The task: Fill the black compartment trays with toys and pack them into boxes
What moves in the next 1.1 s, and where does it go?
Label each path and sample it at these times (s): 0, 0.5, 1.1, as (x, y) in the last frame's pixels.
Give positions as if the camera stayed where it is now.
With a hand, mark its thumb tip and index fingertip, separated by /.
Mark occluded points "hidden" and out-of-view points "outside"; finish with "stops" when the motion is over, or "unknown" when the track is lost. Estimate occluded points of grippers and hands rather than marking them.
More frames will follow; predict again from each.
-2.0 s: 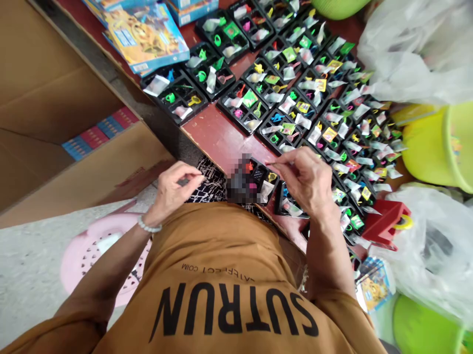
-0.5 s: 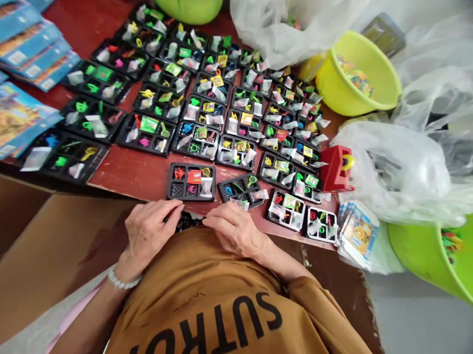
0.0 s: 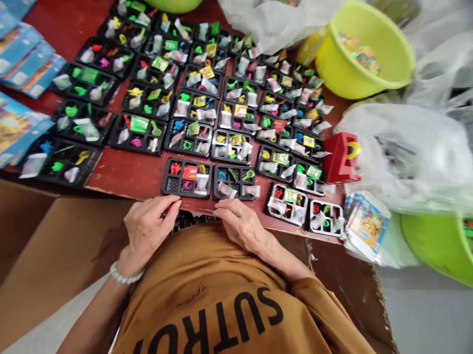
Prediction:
left hand: (177, 200)/(181, 199) (127, 202)/(133, 202) (88, 213)/(92, 211)
right hand: (225, 215)/(211, 215) (209, 226)/(193, 230) (195, 235)/(186, 242)

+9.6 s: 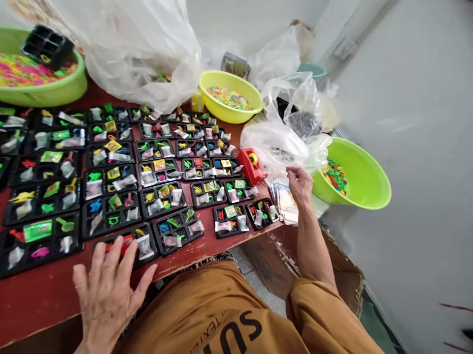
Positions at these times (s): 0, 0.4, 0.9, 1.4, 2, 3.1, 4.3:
blue and orange printed toy box: (287, 202) (290, 198) (294, 207) (164, 294) (139, 308) outside outside
left hand: (151, 263)/(132, 241) (160, 265)/(148, 244) (175, 276)/(173, 251) (166, 331)/(202, 264) (144, 342)/(169, 279) outside outside
right hand: (289, 170)/(286, 168) (283, 200)/(296, 194) (307, 199)/(312, 201) (176, 269)/(184, 232) (157, 302)/(156, 294) (87, 334)/(84, 305) outside/(95, 349)

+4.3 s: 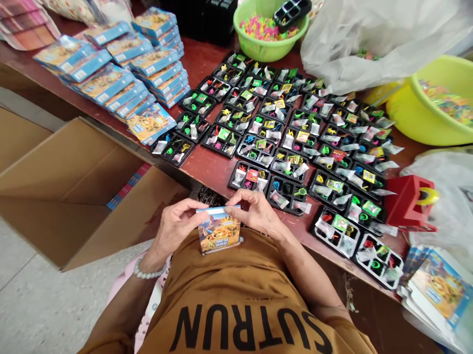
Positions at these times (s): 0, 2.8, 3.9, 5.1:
blue and orange printed toy box: (219, 231) hidden (201, 225) (162, 222)
right hand: (223, 207)/(228, 210) (441, 225)/(445, 230) (202, 220)/(209, 200) (193, 218)/(189, 207)

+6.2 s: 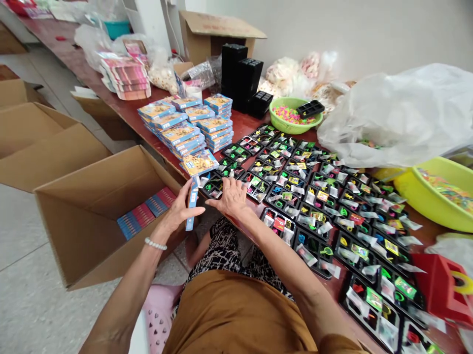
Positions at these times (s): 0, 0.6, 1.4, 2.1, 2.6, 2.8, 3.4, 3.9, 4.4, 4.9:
blue and orange printed toy box: (192, 204) (196, 205) (199, 202) (199, 205) (197, 202) (196, 203) (200, 204) (210, 198) (216, 205) (236, 270)
black compartment tray with toys: (213, 187) (215, 183) (225, 198) (224, 198) (224, 197) (225, 197) (219, 203) (228, 197) (227, 207) (238, 246)
left hand: (204, 206)/(194, 176) (208, 209)/(202, 181) (205, 219)/(196, 185) (207, 222)/(201, 192) (200, 220)/(199, 188) (200, 221)/(198, 188) (200, 223)/(201, 189) (206, 215)/(210, 182) (211, 218)/(216, 188) (242, 280)/(243, 252)
right hand: (206, 201)/(221, 180) (207, 198)/(223, 179) (224, 215)/(233, 190) (220, 213)/(232, 186) (222, 216)/(229, 187) (224, 212)/(231, 185) (220, 221)/(220, 191) (220, 218)/(225, 180) (226, 206)/(219, 206) (237, 248)/(229, 231)

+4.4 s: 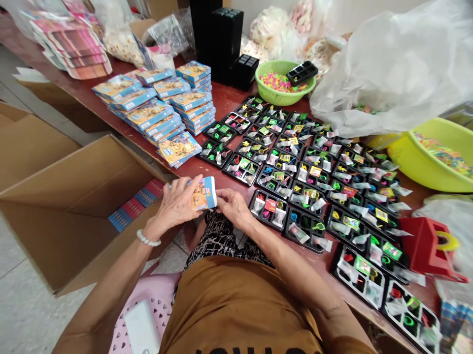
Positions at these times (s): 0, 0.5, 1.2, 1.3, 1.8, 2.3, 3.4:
blue and orange printed toy box: (202, 195) (223, 262) (227, 257) (223, 255) (224, 261) (226, 265) (231, 270)
black compartment tray with toys: (214, 196) (224, 238) hidden hidden hidden hidden hidden
left hand: (198, 208)/(199, 176) (230, 271)/(231, 242) (229, 254)/(216, 227) (222, 251)/(201, 225) (209, 250)/(202, 247) (211, 252)/(205, 246) (218, 246)/(214, 254)
right hand: (212, 195)/(204, 195) (221, 241)/(213, 223) (227, 252)/(219, 233) (230, 244)/(230, 218) (234, 243)/(236, 239) (232, 242)/(231, 239) (233, 244)/(238, 248)

